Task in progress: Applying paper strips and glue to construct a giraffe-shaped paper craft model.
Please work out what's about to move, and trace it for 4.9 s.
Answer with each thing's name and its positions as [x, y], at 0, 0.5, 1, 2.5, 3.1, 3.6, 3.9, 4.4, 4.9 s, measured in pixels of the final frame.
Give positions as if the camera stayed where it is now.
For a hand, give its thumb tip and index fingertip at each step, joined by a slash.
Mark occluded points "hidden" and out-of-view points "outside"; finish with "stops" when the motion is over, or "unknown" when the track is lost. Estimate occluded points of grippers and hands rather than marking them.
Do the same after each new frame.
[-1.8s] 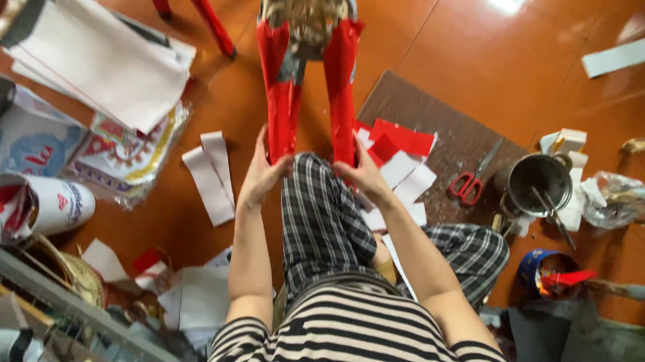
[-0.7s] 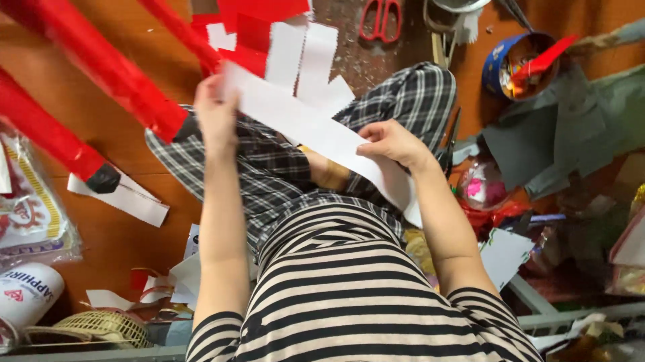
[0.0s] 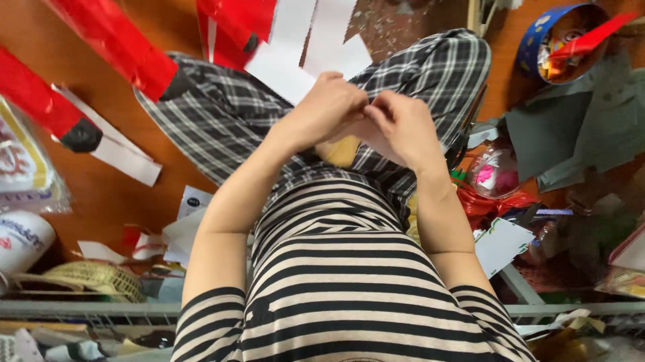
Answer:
white-backed red paper strip: [358, 126] [343, 114] [369, 82] [316, 22] [321, 6] [314, 7] [312, 5] outside [313, 28]
thin glue stick: hidden hidden hidden outside [362, 10] [324, 9] [325, 84] [368, 117] outside
left hand: [360, 118]/[359, 112] [350, 110]/[343, 104] [327, 103]/[336, 97] [317, 74]/[315, 67] [327, 71]/[323, 59] [314, 84]/[322, 75] [306, 64]/[315, 57] [288, 37]/[309, 30] [308, 92]/[328, 90]
right hand: [367, 109]/[373, 107] [358, 99]/[358, 111] [401, 38]/[398, 43] [502, 27]/[507, 11] [374, 46]/[370, 23] [345, 63]/[341, 34] [354, 123]/[345, 106] [375, 134]/[371, 119] [338, 5]/outside

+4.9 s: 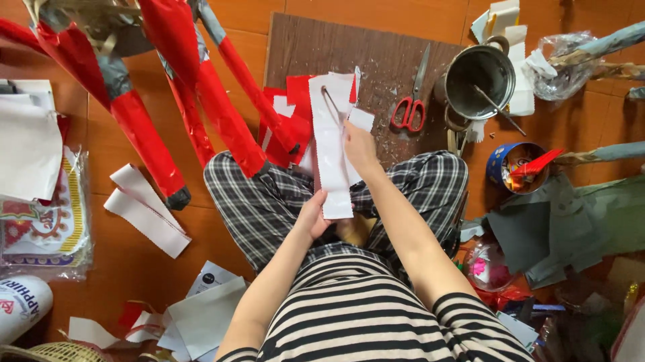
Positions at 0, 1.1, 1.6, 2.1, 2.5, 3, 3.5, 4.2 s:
woven bamboo giraffe model with red legs: [151, 50] [151, 50] [151, 50] [121, 61] [229, 72] [216, 52] [192, 53] [190, 40]
white-backed red paper strip: [330, 146] [334, 147] [369, 127] [371, 124] [308, 112] [293, 110] [197, 104] [170, 101]
thin glue stick: [333, 106] [490, 106] [475, 126] stops
left hand: [324, 190]/[340, 188] [335, 179]/[337, 168] [328, 142]/[334, 133] [254, 185]/[212, 142] [280, 202]/[283, 170] [224, 117]/[247, 104] [199, 112]/[227, 111] [174, 109]/[193, 84]
right hand: [348, 133]/[343, 121] [481, 136]/[487, 122] [384, 142]/[383, 130] [396, 131]/[393, 116] [317, 122]/[312, 103] [314, 124]/[309, 104] [196, 117]/[191, 110] [197, 146]/[197, 115]

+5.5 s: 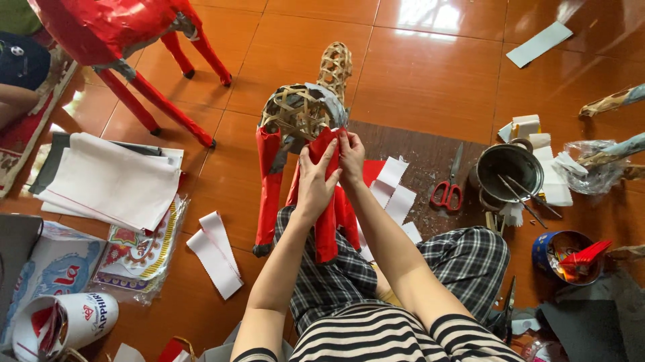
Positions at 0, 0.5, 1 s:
right hand: [345, 131]/[339, 133] [344, 125]/[340, 129] [337, 114]/[335, 123]

